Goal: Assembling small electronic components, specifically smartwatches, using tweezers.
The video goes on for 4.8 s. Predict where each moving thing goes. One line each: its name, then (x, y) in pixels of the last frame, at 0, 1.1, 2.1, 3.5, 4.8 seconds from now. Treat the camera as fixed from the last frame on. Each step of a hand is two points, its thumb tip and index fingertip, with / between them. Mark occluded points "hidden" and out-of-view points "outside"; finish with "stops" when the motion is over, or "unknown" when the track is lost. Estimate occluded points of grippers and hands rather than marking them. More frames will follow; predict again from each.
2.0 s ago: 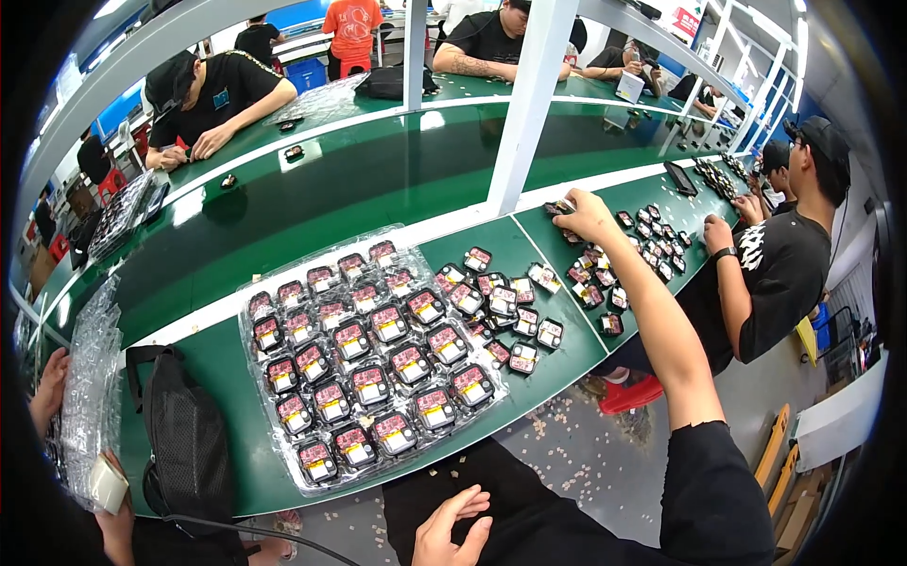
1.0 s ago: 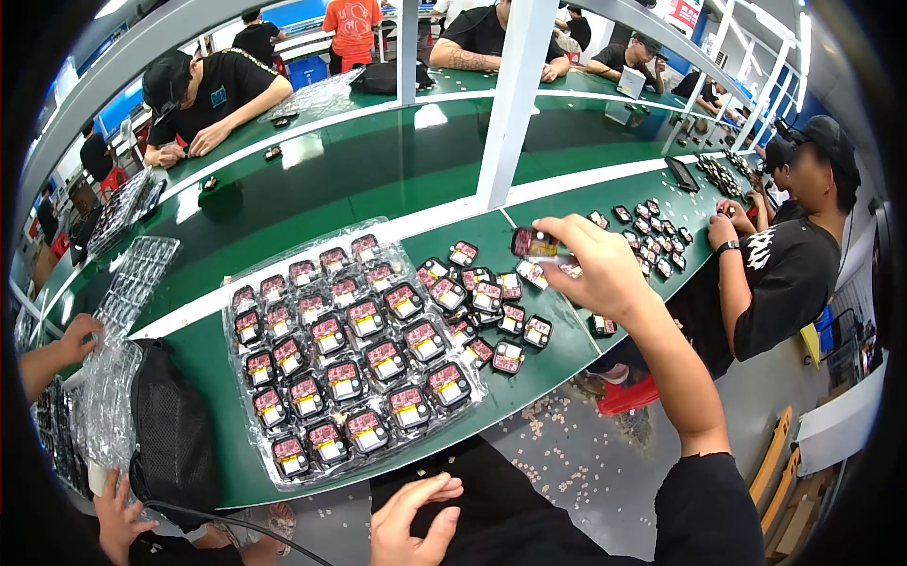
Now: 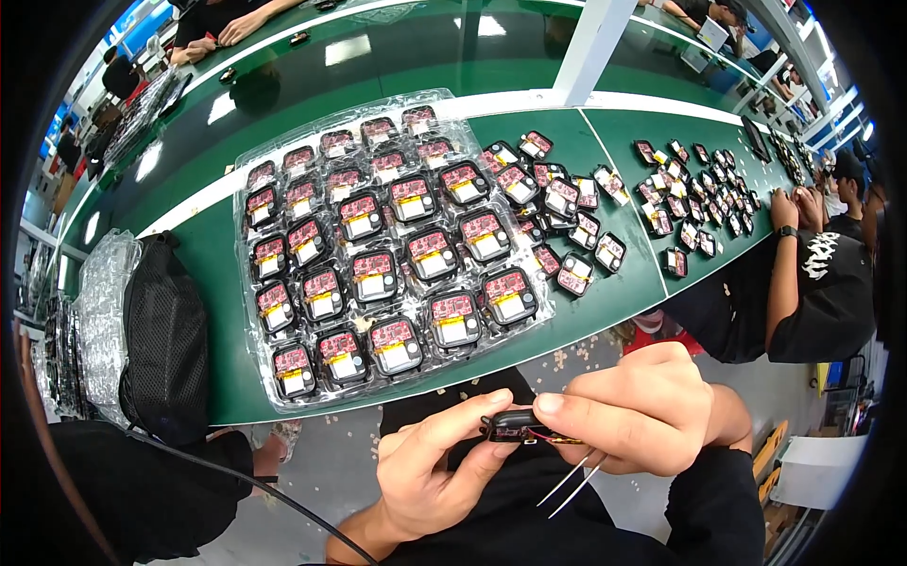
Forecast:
metal tweezers: (570, 484) hidden (548, 435) (515, 448) (497, 409)
open black smartwatch case with red circuit board: (517, 426) hidden (524, 393) (455, 429) (456, 423)
left hand: (514, 439)/(495, 388) (465, 458)/(470, 434) (468, 483)/(448, 400) (444, 467)/(435, 383) (461, 442)/(442, 390)

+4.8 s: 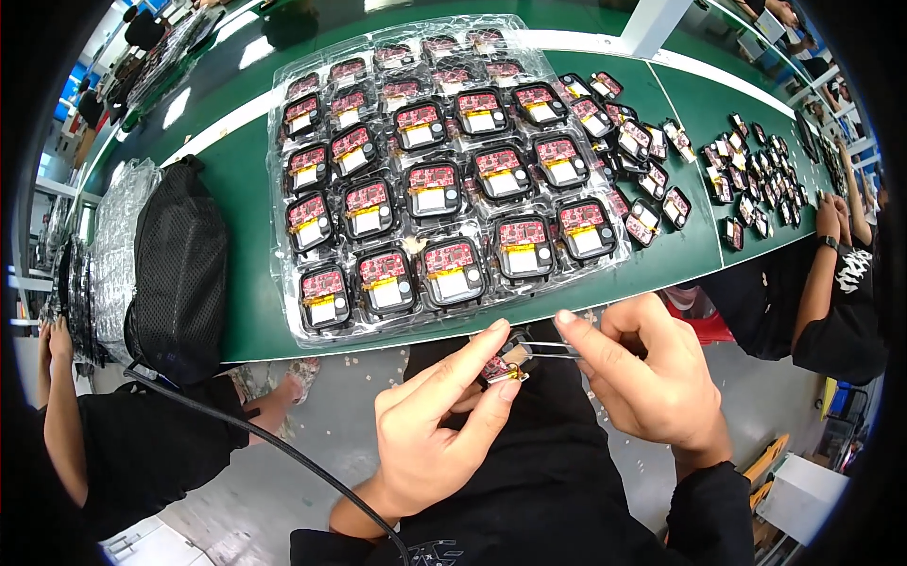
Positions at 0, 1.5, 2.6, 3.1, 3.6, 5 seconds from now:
metal tweezers: (553, 350) (536, 351) (637, 332) (556, 410) (572, 396) (590, 348)
open black smartwatch case with red circuit board: (506, 362) (493, 356) (483, 352) (490, 369) (498, 359) (538, 352)
left hand: (507, 385)/(495, 322) (497, 385)/(484, 323) (474, 373)/(462, 313) (498, 375)/(479, 334) (500, 379)/(488, 326) (524, 387)/(496, 308)
right hand: (574, 377)/(566, 315) (593, 375)/(588, 337) (635, 351)/(652, 331) (542, 383)/(534, 355) (547, 365)/(533, 349) (526, 362)/(537, 329)

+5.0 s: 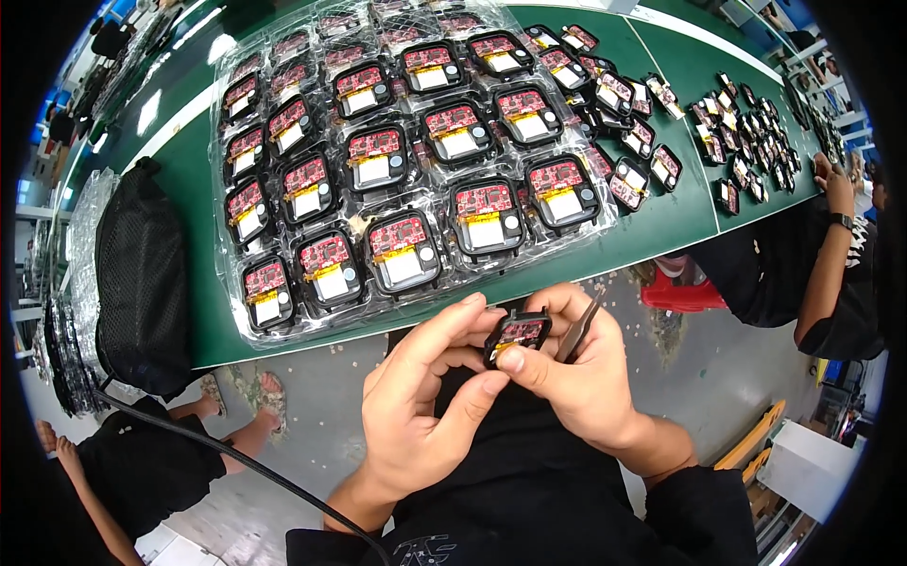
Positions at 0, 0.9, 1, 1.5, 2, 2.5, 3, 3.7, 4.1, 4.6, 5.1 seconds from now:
metal tweezers: (578, 330) (567, 322) (569, 317) (545, 336) (509, 352) (508, 345) (509, 347) (603, 326) (641, 271) (677, 109) (714, 283)
open black smartwatch case with red circuit board: (517, 338) (498, 336) (495, 333) (475, 373) (474, 374) (471, 369) (479, 370) (261, 63) (299, 72) (294, 67) (288, 60)
open black smartwatch case with red circuit board: (663, 95) (663, 95) (663, 95) (663, 95) (663, 95) (663, 95) (663, 95) (663, 95) (663, 95) (665, 96) (658, 194)
left hand: (504, 379)/(464, 291) (489, 365)/(478, 310) (495, 365)/(479, 307) (498, 418)/(459, 316) (489, 420)/(457, 312) (488, 413)/(458, 311) (494, 412)/(463, 313) (273, 86)/(248, 71) (317, 67)/(301, 64) (322, 104)/(291, 47) (556, 394)/(562, 280)
right hand: (504, 349)/(517, 311) (505, 329)/(497, 308) (508, 324)/(499, 303) (525, 370)/(532, 308) (529, 357)/(531, 344) (523, 350)/(531, 334) (521, 352)/(530, 333) (593, 330)/(608, 315) (637, 277)/(646, 260) (669, 107)/(682, 82) (635, 247)/(690, 165)

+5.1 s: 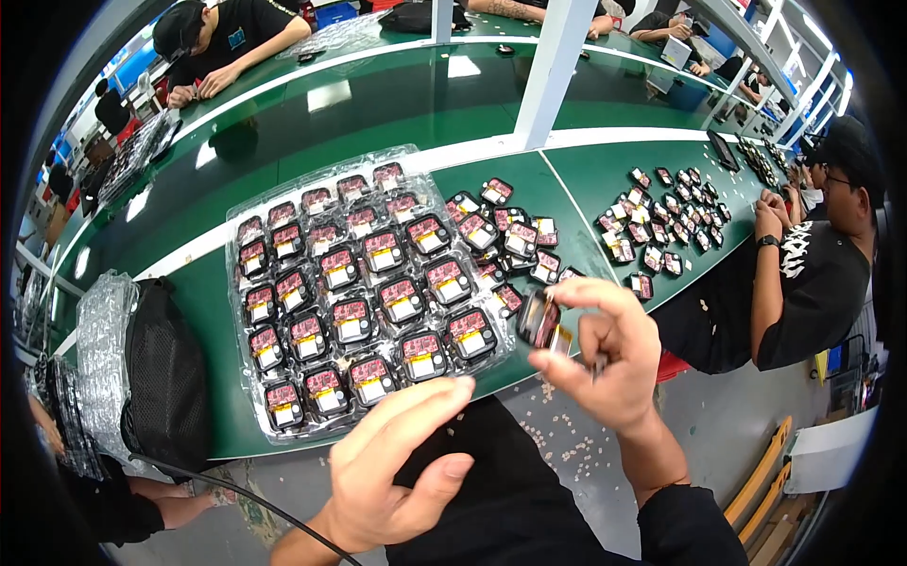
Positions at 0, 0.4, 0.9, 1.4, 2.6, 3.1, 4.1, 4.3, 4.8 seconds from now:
metal tweezers: (597, 368) (539, 478) (530, 491) hidden (477, 422) (477, 429) (496, 423) (493, 425) (503, 429)
open black smartwatch case with red circuit board: (540, 320) (475, 433) (461, 443) (433, 446) (439, 444) (437, 440) (448, 443) (449, 444) (455, 438)
left hand: (472, 452)/(461, 388) (476, 475)/(459, 385) (456, 481)/(434, 397) (402, 466)/(440, 394) (405, 442)/(457, 409) (404, 445)/(456, 408) (430, 462)/(439, 420) (438, 463)/(441, 423) (449, 451)/(445, 413)
right hand: (534, 357)/(564, 293) (481, 466)/(505, 417) (468, 478)/(495, 439) (490, 477)/(499, 395) (506, 427)/(508, 416) (505, 431)/(503, 410) (463, 454)/(453, 414) (463, 455)/(453, 418) (464, 443)/(461, 402)

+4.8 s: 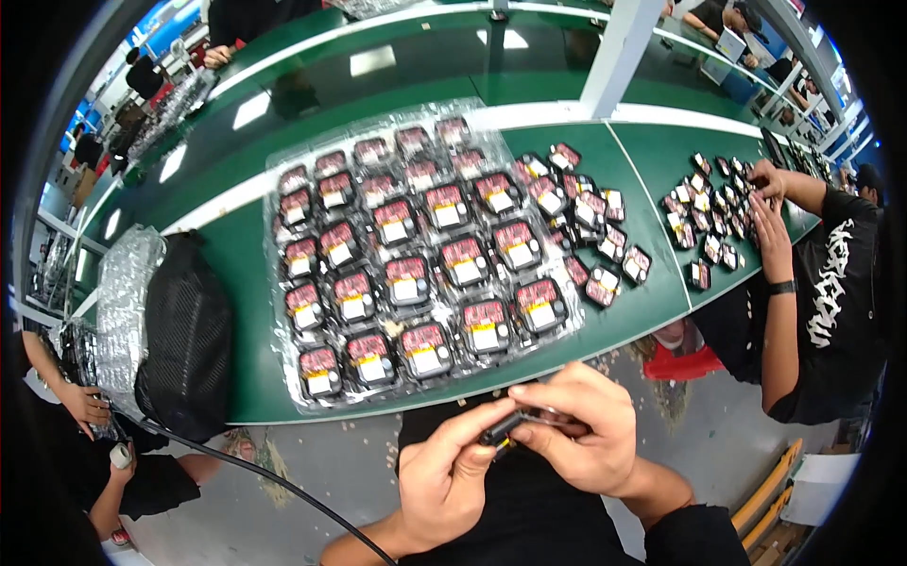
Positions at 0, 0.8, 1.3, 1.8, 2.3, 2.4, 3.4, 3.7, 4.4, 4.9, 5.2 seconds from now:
metal tweezers: (556, 419) (692, 371) (692, 330) (656, 211) (639, 205) (642, 198) (577, 448) (584, 430) (576, 420) (567, 421) (566, 421)
open black smartwatch case with red circuit board: (673, 205) (673, 205) (673, 205) (661, 203) hidden hidden (537, 391) (535, 393) (531, 403) (526, 412) (525, 411)
right hand: (511, 431)/(515, 387) (668, 386)/(680, 347) (697, 342)/(689, 337) (647, 224)/(668, 208) (645, 219)/(653, 202) (646, 213)/(655, 196) (564, 442)/(556, 411) (577, 430)/(562, 398) (563, 423)/(557, 396) (556, 424)/(549, 397) (554, 425)/(549, 399)

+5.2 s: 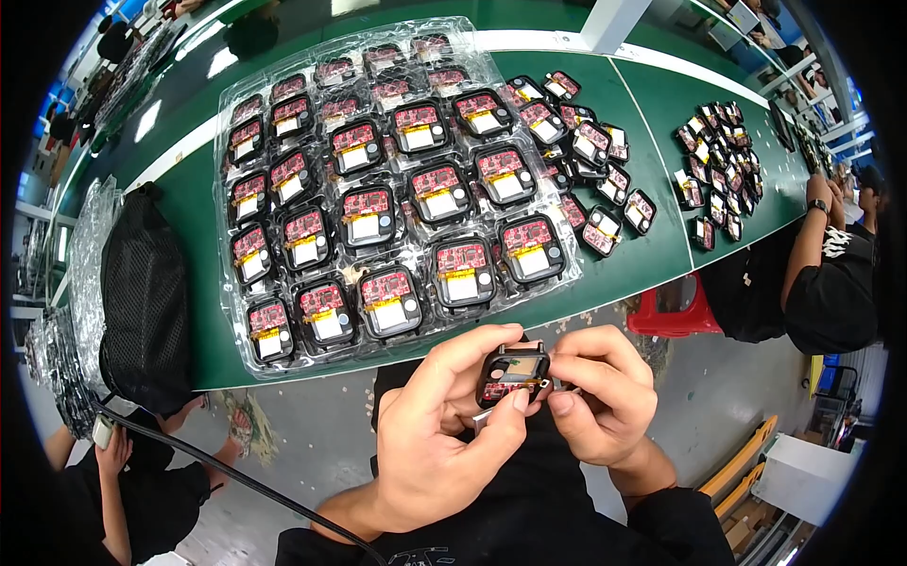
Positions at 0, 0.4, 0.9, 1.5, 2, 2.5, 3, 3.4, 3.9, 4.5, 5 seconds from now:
metal tweezers: (560, 385) (560, 386) (560, 375) (529, 358) (523, 364) (619, 332) (582, 468) (576, 402) (569, 406) (563, 397) (569, 392)
open black smartwatch case with red circuit board: (513, 375) (512, 375) (497, 358) (492, 363) (483, 365) (476, 369) (489, 360) (479, 370) (479, 370) (489, 367) (489, 368)
left hand: (522, 397)/(502, 320) (513, 392)/(503, 330) (501, 386)/(483, 308) (491, 389)/(479, 311) (485, 391)/(468, 311) (478, 401)/(459, 311) (475, 396)/(475, 317) (476, 388)/(471, 327) (472, 383)/(468, 331) (474, 385)/(476, 325) (478, 389)/(477, 328)
right hand: (545, 388)/(541, 358) (543, 392)/(542, 359) (557, 386)/(559, 335) (565, 380)/(561, 351) (562, 377)/(551, 353) (632, 364)/(639, 346) (508, 453)/(536, 386) (515, 385)/(510, 349) (514, 380)/(508, 359) (522, 367)/(521, 354) (504, 371)/(508, 359)

